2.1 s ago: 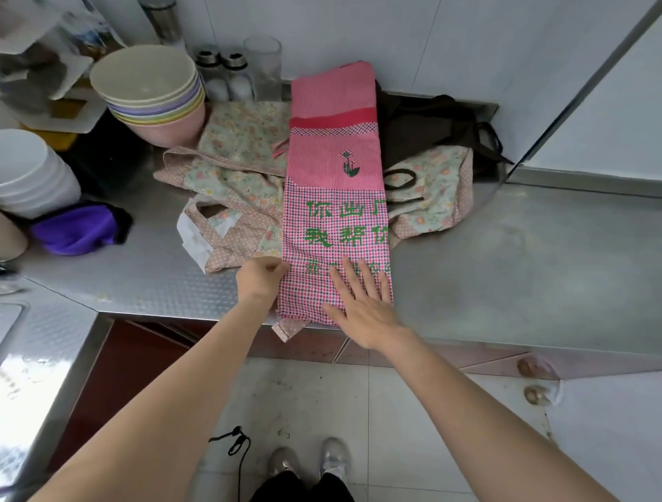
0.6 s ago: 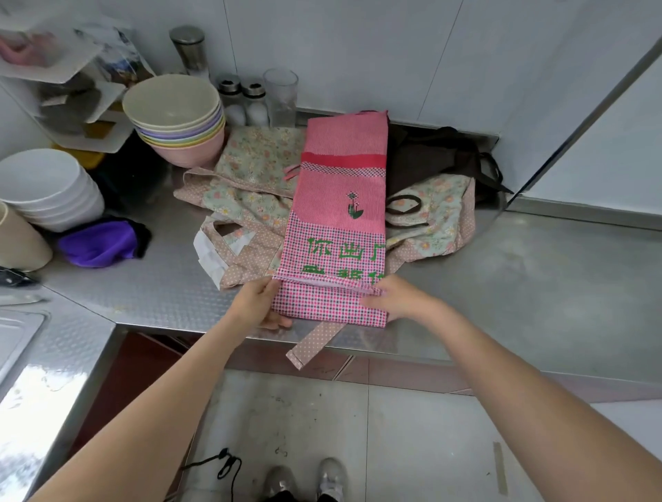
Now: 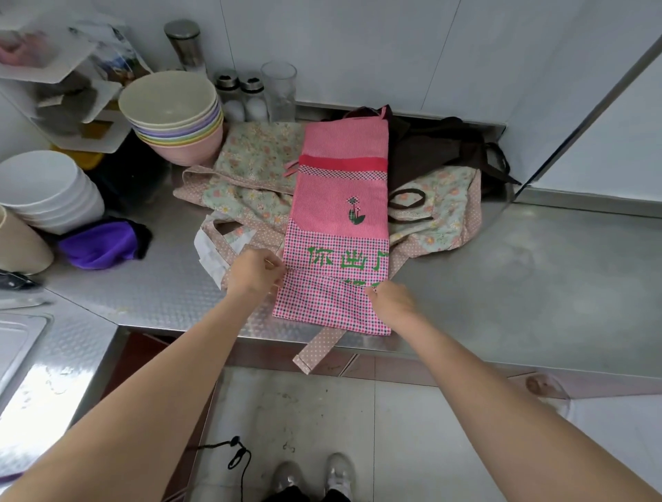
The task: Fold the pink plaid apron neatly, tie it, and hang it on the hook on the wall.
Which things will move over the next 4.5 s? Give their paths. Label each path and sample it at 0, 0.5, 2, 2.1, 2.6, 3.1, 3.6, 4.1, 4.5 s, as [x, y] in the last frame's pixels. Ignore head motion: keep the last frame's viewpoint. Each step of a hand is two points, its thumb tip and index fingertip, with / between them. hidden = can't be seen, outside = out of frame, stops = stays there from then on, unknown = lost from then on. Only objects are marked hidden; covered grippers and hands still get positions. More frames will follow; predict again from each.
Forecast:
pink plaid apron: [339, 225] [339, 224] [338, 223] [338, 224] [338, 224] [339, 223] [337, 221] [336, 208] [334, 236]
left hand: [282, 270]/[282, 271] [295, 262]/[294, 263] [276, 269]/[277, 272] [288, 261]/[289, 258] [298, 278]/[295, 279] [329, 314]/[340, 286] [321, 327]/[328, 284] [288, 272]/[280, 285] [281, 280]/[272, 299]
right hand: [368, 283]/[379, 304] [373, 284]/[376, 299] [371, 282]/[376, 298] [369, 281]/[376, 297] [370, 279]/[382, 295] [372, 280]/[375, 294] [334, 326]/[350, 281] [372, 288]/[365, 284] [381, 281]/[376, 298]

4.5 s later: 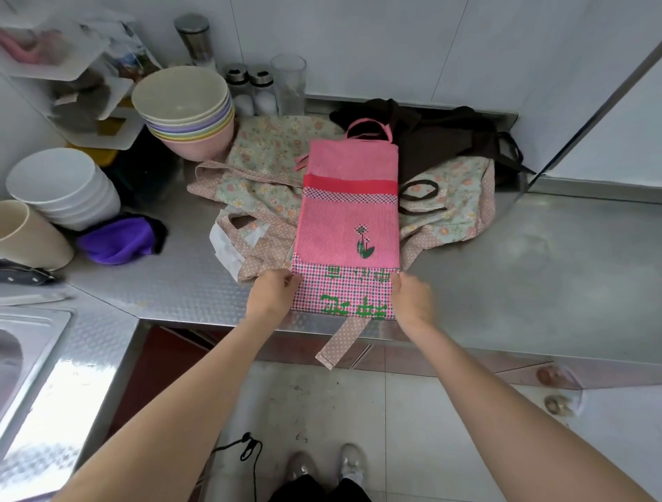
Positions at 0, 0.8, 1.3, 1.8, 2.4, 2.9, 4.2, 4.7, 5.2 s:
pink plaid apron: [349, 228] [345, 230] [344, 225] [348, 244] [346, 242] [345, 235] [354, 219] [346, 224] [342, 257]
left hand: [297, 272]/[288, 291] [354, 317]/[359, 281] [307, 304]/[317, 266] [301, 283]/[291, 285] [343, 300]/[334, 271] [317, 293]/[323, 263] [332, 263]/[337, 222] [308, 211]/[303, 215] [301, 227]/[288, 242]
right hand: [396, 272]/[391, 290] [393, 267]/[392, 249] [386, 303]/[369, 266] [403, 279]/[394, 295] [404, 280]/[397, 287] [377, 302]/[370, 269] [371, 237]/[391, 209] [381, 224]/[377, 223] [386, 240]/[389, 260]

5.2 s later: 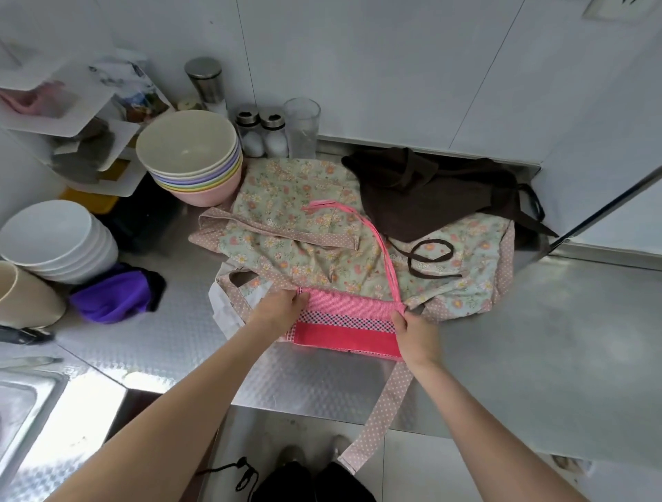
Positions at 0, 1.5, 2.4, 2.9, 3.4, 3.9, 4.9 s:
pink plaid apron: [348, 323] [359, 302] [360, 326] [352, 310] [353, 325] [426, 235] [341, 354]
left hand: [306, 291]/[291, 303] [354, 268]/[353, 264] [375, 275]/[365, 294] [359, 277]/[357, 281] [358, 285]/[354, 293] [383, 218]/[408, 226] [342, 321]/[346, 325]
right hand: [396, 309]/[397, 327] [339, 194]/[334, 218] [381, 261]/[380, 259] [384, 214]/[378, 227] [377, 257]/[374, 257] [409, 162]/[418, 165] [333, 275]/[320, 283]

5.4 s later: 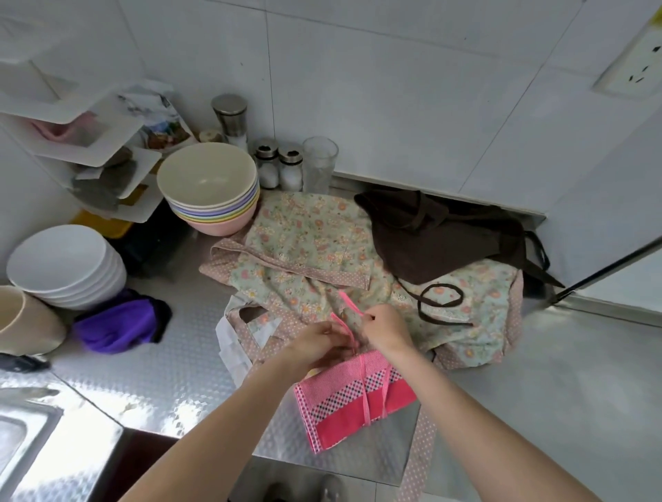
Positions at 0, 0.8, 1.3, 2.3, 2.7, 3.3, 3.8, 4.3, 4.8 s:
left hand: [348, 338]/[350, 340] [347, 332]/[357, 348] [357, 336]/[359, 341] [350, 321]/[354, 320] [355, 336]/[356, 330] [364, 325]/[360, 339] [365, 337]/[362, 341] [360, 320]/[362, 327] [365, 328]/[370, 333]
right hand: [369, 317]/[372, 333] [345, 346]/[346, 358] [364, 326]/[347, 320] [357, 333]/[353, 338] [354, 331]/[355, 341] [362, 321]/[367, 321] [371, 361]/[368, 339] [368, 332]/[366, 337] [355, 347]/[353, 339]

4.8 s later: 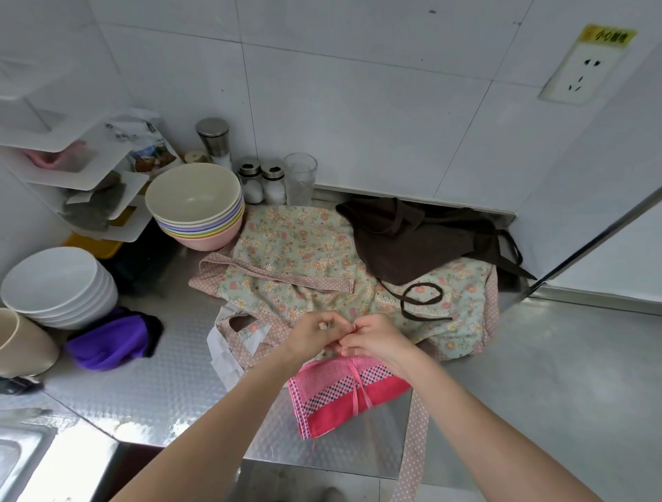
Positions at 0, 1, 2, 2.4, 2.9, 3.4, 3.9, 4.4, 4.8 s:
pink plaid apron: [346, 391] [348, 388] [341, 391] [392, 371] outside outside hidden outside outside
left hand: [349, 327]/[354, 331] [346, 338]/[349, 339] [342, 321]/[338, 325] [370, 349]/[357, 344] outside/[661, 286] unknown
right hand: [341, 346]/[339, 339] [350, 337]/[349, 336] [341, 341]/[343, 333] [387, 316]/[385, 305] outside unknown

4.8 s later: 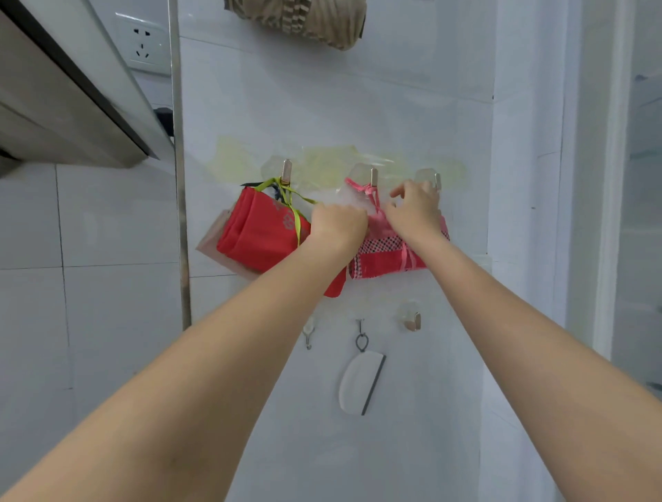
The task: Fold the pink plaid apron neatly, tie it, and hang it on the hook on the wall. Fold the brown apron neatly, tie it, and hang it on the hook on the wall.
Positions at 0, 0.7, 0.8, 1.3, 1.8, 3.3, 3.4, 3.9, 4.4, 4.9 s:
pink plaid apron: [389, 246] [356, 252] [338, 257] hidden hidden hidden hidden outside stops
brown apron: outside outside outside outside outside [36, 398] [22, 397] outside outside outside
left hand: [360, 219]/[354, 215] [327, 263]/[326, 216] [311, 253]/[321, 214] outside outside outside unknown
right hand: [389, 199]/[392, 193] [394, 254]/[386, 212] [382, 240]/[381, 206] outside outside outside unknown

